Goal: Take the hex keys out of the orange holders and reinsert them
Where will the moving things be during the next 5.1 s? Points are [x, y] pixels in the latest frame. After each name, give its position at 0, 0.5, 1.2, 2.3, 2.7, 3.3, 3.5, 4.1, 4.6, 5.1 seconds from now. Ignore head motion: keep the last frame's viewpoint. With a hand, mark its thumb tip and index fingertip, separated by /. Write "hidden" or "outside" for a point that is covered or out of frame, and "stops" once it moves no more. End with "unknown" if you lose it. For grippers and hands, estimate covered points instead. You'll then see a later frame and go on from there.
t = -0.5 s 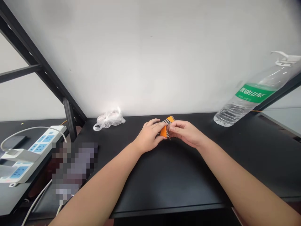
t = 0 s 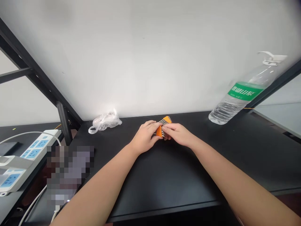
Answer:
orange hex key holder: [159, 132] [156, 127] [157, 128] [159, 131] [161, 132] [155, 127] [150, 123] [152, 125] stops
left hand: [161, 136]/[164, 125] [156, 133]/[160, 122] [159, 133]/[160, 121] [161, 137]/[163, 125] [160, 135]/[164, 125] [156, 131]/[156, 120] [153, 128]/[151, 117] [154, 129]/[153, 119] stops
right hand: [164, 128]/[164, 135] [173, 136]/[172, 136] [178, 135]/[173, 134] [169, 124]/[166, 125] [164, 127]/[164, 133] [165, 133]/[162, 135] [171, 139]/[162, 137] [170, 143]/[163, 143] [168, 135]/[165, 134] [165, 128]/[170, 130]

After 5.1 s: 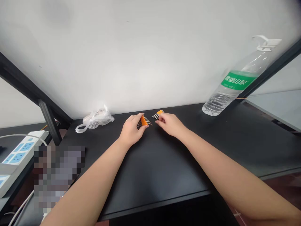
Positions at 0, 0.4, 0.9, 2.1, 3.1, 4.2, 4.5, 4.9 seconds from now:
orange hex key holder: [160, 112] [160, 112] [160, 112] [161, 114] [167, 108] [165, 115] [161, 121] [156, 125]
bunch of silver hex keys: [156, 116] [156, 116] [156, 116] [156, 117] [163, 105] [160, 111] [155, 120] [150, 125]
left hand: [146, 126]/[144, 115] [146, 126]/[144, 115] [146, 128]/[146, 117] [145, 129]/[145, 119] [144, 129]/[144, 121] [142, 128]/[143, 120] [147, 127]/[148, 119] [148, 126]/[149, 126]
right hand: [157, 124]/[161, 126] [159, 126]/[158, 128] [160, 123]/[159, 120] [163, 118]/[159, 112] [167, 109]/[165, 105] [164, 110]/[163, 109] [157, 116]/[156, 117] [152, 118]/[152, 126]

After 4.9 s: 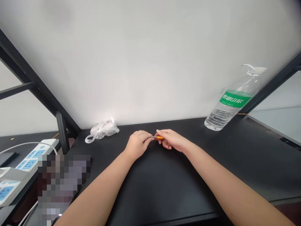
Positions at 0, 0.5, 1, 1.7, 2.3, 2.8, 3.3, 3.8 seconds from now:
orange hex key holder: [160, 137] [156, 138] [153, 141] [154, 139] [152, 139] [148, 138] [141, 131] [132, 132]
bunch of silver hex keys: [154, 137] [150, 137] hidden hidden [158, 136] [161, 137] [163, 141] [166, 141]
left hand: [152, 138]/[154, 138] [156, 145]/[154, 130] [155, 144]/[155, 137] [158, 144]/[155, 141] [157, 144]/[150, 145] [156, 145]/[148, 146] [147, 134]/[143, 133] [137, 131]/[132, 127]
right hand: [157, 130]/[156, 138] [157, 136]/[161, 141] [150, 135]/[155, 142] [154, 131]/[161, 141] [158, 127]/[162, 137] [160, 126]/[167, 135] [161, 133]/[167, 138] [169, 136]/[162, 134]

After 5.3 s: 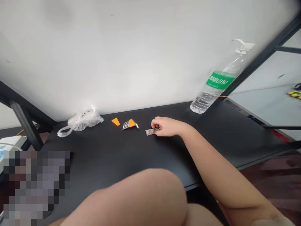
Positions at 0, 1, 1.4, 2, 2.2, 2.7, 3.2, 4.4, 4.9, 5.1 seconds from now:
orange hex key holder: [132, 123] [132, 123] [132, 123] [132, 123] [132, 123] [132, 123] [132, 123] [139, 127] [141, 130] [139, 132]
bunch of silver hex keys: [152, 131] [152, 131] [152, 131] [152, 131] [152, 131] [149, 131] [150, 130] hidden [160, 124] [160, 124]
right hand: [159, 133]/[155, 130] [161, 129]/[157, 129] [157, 130]/[154, 131] [160, 128]/[159, 128] [157, 130]/[157, 130] [156, 132]/[154, 132] [151, 137]/[151, 133] [139, 124]/[141, 128] [139, 120]/[144, 129] [139, 123]/[145, 131]

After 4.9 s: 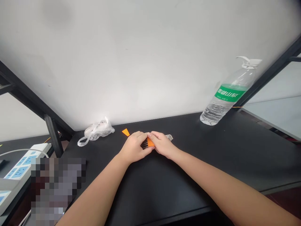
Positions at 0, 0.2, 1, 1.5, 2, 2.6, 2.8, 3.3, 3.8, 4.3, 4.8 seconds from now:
orange hex key holder: [150, 143] [148, 144] [143, 140] [143, 140] hidden hidden hidden hidden hidden hidden hidden
orange hex key holder: [126, 132] [126, 132] [126, 133] [137, 133] [142, 138] [145, 141] [146, 143] [152, 139] [149, 140] stops
large silver hex key: hidden hidden [166, 136] [154, 130] [150, 131] [150, 135] [151, 137] [151, 135] [152, 133] [151, 133] [149, 132]
silver hex key: hidden hidden hidden hidden hidden hidden hidden hidden hidden [161, 136] [155, 135]
left hand: [152, 146]/[150, 142] [150, 148]/[148, 144] [128, 133]/[127, 127] [142, 134]/[141, 130] [144, 130]/[144, 129] [148, 132]/[147, 133] [151, 135]/[148, 132] [156, 148]/[155, 134] [153, 146]/[152, 136] stops
right hand: [148, 133]/[154, 142] [148, 135]/[154, 143] [175, 140]/[173, 139] [163, 131]/[159, 133] [160, 133]/[154, 134] [159, 136]/[155, 139] [154, 140]/[151, 143] [159, 135]/[155, 139] [168, 134]/[166, 134] [169, 137]/[168, 137] [163, 134]/[160, 137]

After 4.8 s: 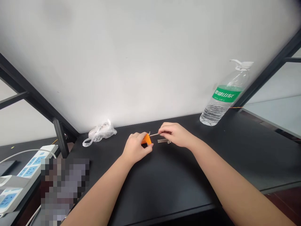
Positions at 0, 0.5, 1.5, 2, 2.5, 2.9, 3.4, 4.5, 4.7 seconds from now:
orange hex key holder: [148, 140] [148, 141] [149, 141] [148, 140] [152, 145] [149, 140] stops
silver hex key: hidden hidden [163, 141] [155, 136] [154, 138] [153, 140] [153, 140] hidden hidden
thin silver hex key: hidden hidden hidden hidden hidden hidden [163, 142] [154, 142] [155, 142]
left hand: [151, 145]/[150, 136] [151, 147]/[150, 138] [152, 146]/[151, 138] [151, 145]/[150, 136] [154, 150]/[152, 145] [151, 145]/[151, 137] [151, 145]/[151, 137] [153, 147]/[152, 144] [153, 146]/[152, 140]
right hand: [162, 134]/[159, 137] [163, 135]/[157, 139] [170, 143]/[170, 142] [162, 136]/[161, 138] [159, 142]/[156, 145] [169, 140]/[168, 141] [171, 145]/[171, 144] [158, 142]/[155, 144] [158, 142]/[156, 144]

